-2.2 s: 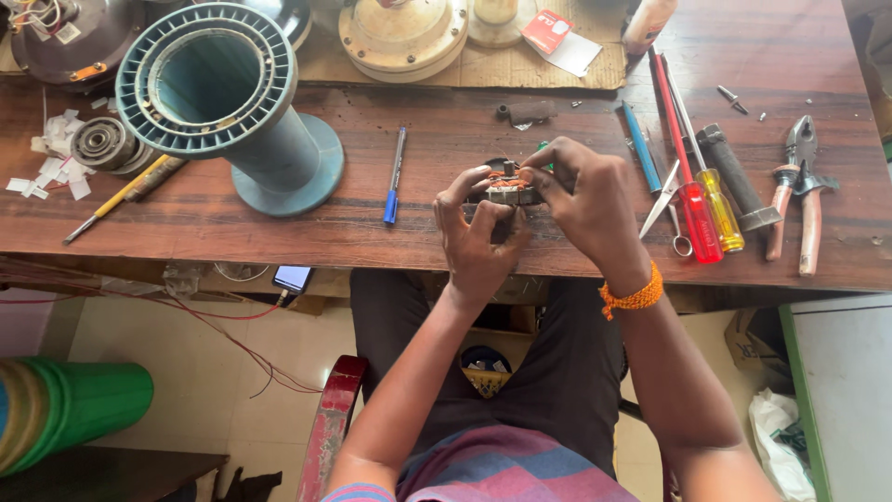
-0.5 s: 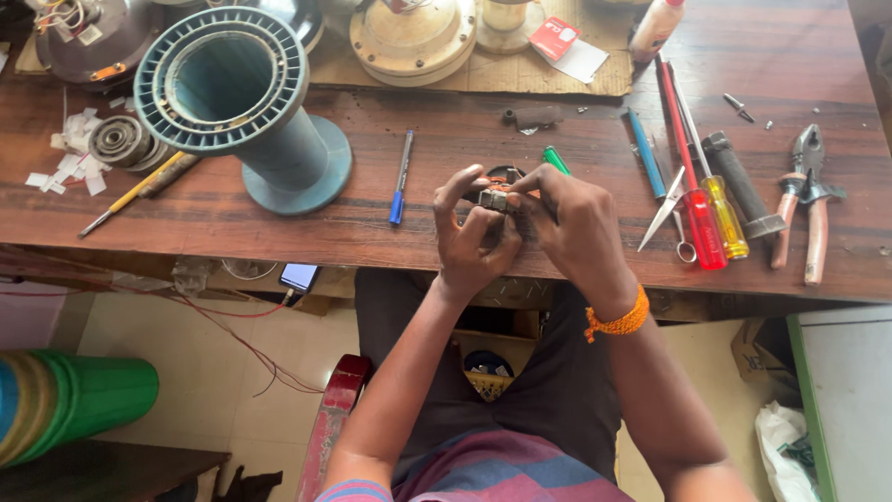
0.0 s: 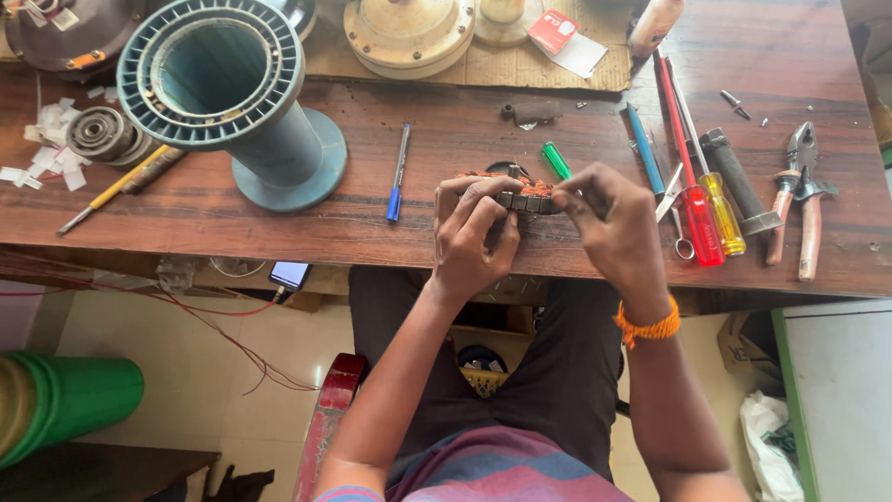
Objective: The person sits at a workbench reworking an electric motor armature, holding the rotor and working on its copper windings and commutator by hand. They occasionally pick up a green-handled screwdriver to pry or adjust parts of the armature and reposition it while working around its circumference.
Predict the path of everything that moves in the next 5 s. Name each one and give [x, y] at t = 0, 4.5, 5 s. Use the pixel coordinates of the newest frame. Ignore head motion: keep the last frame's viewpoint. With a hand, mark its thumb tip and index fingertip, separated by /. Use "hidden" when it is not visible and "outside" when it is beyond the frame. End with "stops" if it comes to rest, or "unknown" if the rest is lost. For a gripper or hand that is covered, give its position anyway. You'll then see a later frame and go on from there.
left hand: [511, 214]/[502, 218] [513, 214]/[545, 199] [519, 239]/[529, 222]

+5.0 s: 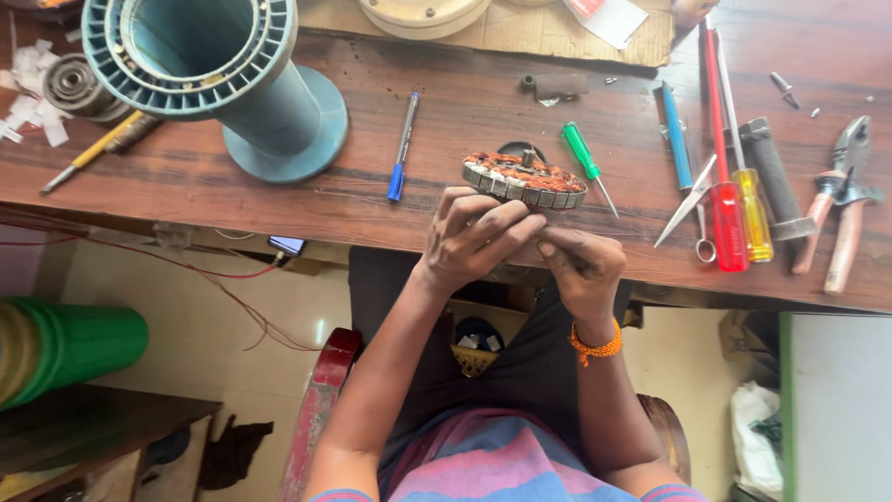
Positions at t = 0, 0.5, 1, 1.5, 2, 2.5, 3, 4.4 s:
left hand: [529, 233]/[542, 217] [532, 217]/[527, 211] [532, 210]/[519, 213] [541, 210]/[543, 185] [536, 222]/[546, 216] [527, 210]/[516, 211] stops
right hand: [542, 241]/[544, 230] [575, 214]/[581, 210] [574, 158]/[581, 155] [566, 221]/[575, 220] [543, 231]/[550, 232] [547, 170]/[554, 167] [548, 161]/[554, 159] [551, 201]/[562, 197]

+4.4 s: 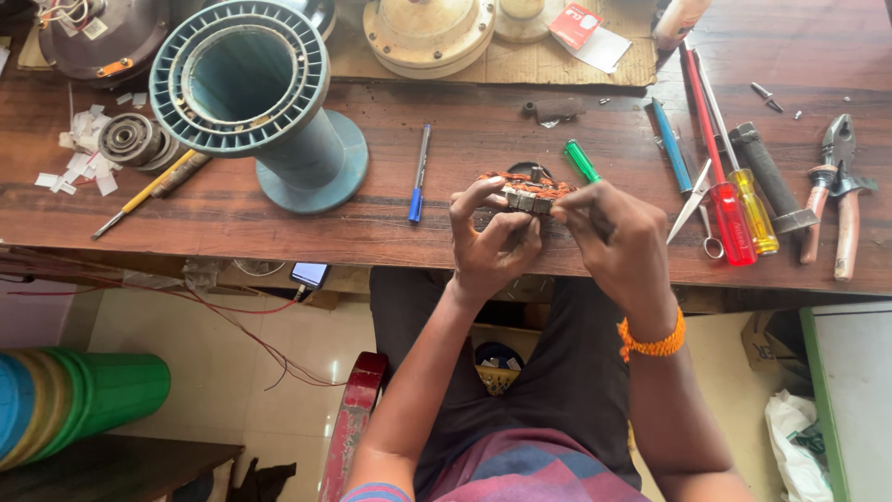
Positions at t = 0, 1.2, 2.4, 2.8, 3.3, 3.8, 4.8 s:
copper-wound motor armature: [530, 194] [533, 197] [524, 194] [533, 198] [538, 202] [537, 202] [536, 173]
left hand: [534, 221]/[525, 221] [546, 223]/[550, 180] [536, 219]/[521, 224] [542, 223]/[545, 210] [551, 225]/[560, 205] [552, 225]/[557, 201] [529, 196]/[554, 177]
right hand: [559, 208]/[568, 203] [595, 208]/[599, 203] [545, 185]/[549, 177] [585, 193]/[594, 191] [564, 232]/[571, 232] [562, 242]/[570, 238] [566, 217]/[559, 196]

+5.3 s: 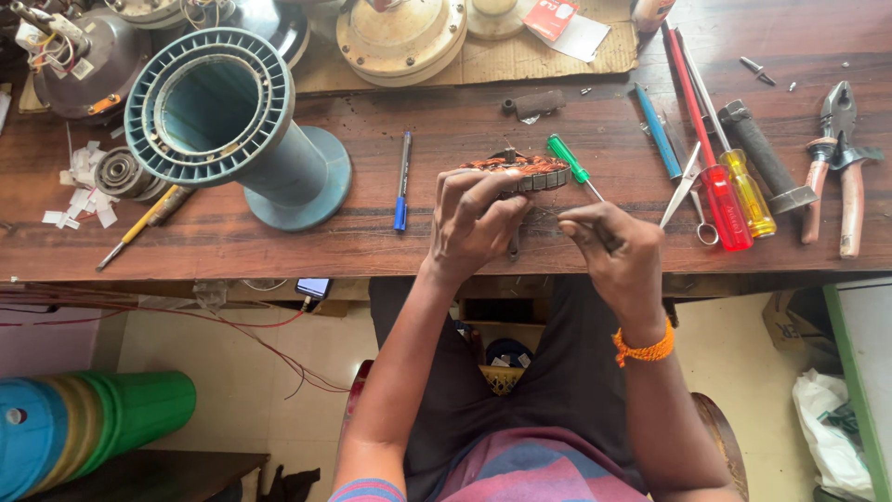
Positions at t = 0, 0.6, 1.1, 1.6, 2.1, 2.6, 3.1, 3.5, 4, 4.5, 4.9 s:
left hand: [527, 204]/[522, 205] [517, 198]/[511, 208] [521, 198]/[532, 169] [529, 210]/[539, 203] [517, 200]/[508, 206] [521, 199]/[513, 204] [523, 198]/[511, 206] [536, 209]/[539, 207] [524, 204]/[513, 207] [526, 201]/[518, 201] [541, 208]/[554, 195]
right hand: [561, 221]/[563, 210] [536, 146]/[535, 139] [573, 191]/[578, 187] [536, 221]/[540, 216] [532, 182]/[539, 175] [542, 144]/[543, 139] [553, 213]/[555, 209] [548, 235]/[546, 229] [536, 179]/[543, 173] [564, 157]/[569, 157] [555, 212]/[561, 210]

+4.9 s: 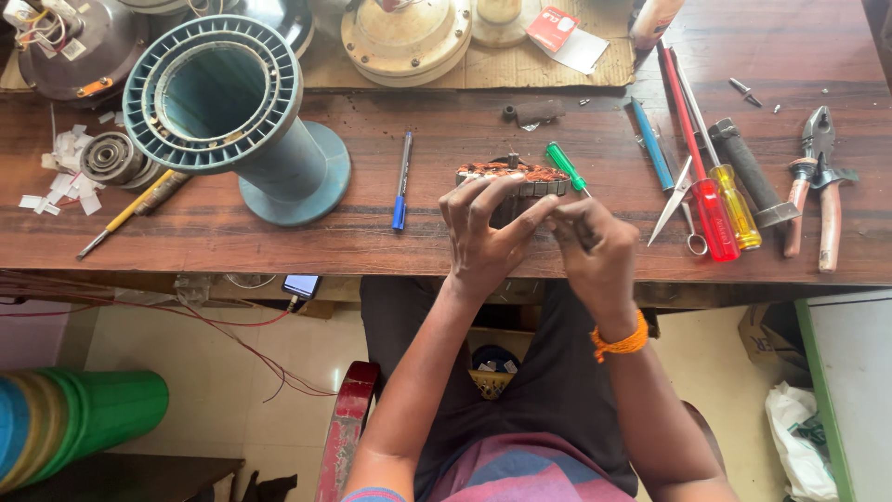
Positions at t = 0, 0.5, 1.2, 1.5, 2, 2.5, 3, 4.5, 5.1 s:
left hand: [539, 212]/[553, 199] [517, 204]/[508, 207] [513, 203]/[506, 201] [532, 214]/[542, 208] [523, 206]/[513, 210] [518, 201]/[508, 206] [532, 213]/[536, 209] [521, 199]/[511, 205] [540, 210]/[536, 211]
right hand: [552, 217]/[558, 216] [541, 189]/[548, 184] [569, 191]/[576, 189] [548, 215]/[554, 212] [554, 213]/[560, 209] [546, 156]/[554, 153] [549, 220]/[555, 217] [562, 204]/[568, 201] [567, 230]/[571, 226]

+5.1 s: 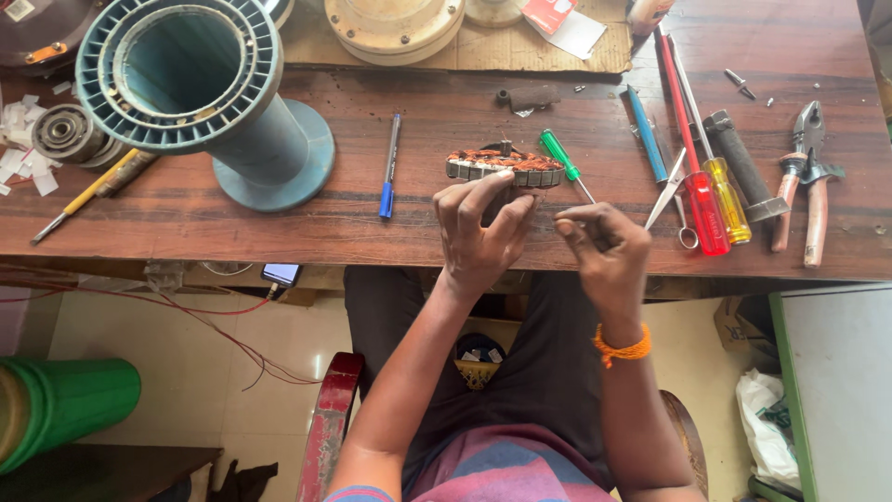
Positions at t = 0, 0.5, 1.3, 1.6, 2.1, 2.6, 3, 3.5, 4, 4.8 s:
left hand: [532, 200]/[528, 201] [512, 186]/[500, 195] [531, 205]/[536, 205] [536, 211]/[540, 211] [536, 208]/[535, 211] [510, 196]/[502, 198] [514, 192]/[507, 196] [531, 193]/[540, 172] [531, 203]/[544, 200] [515, 192]/[501, 199]
right hand: [559, 221]/[563, 217] [524, 149]/[528, 146] [547, 219]/[550, 217] [550, 235]/[555, 233] [555, 234]/[558, 227] [520, 155]/[527, 152] [531, 141]/[541, 142] [558, 186]/[566, 186] [543, 216]/[550, 217] [524, 145]/[530, 142]

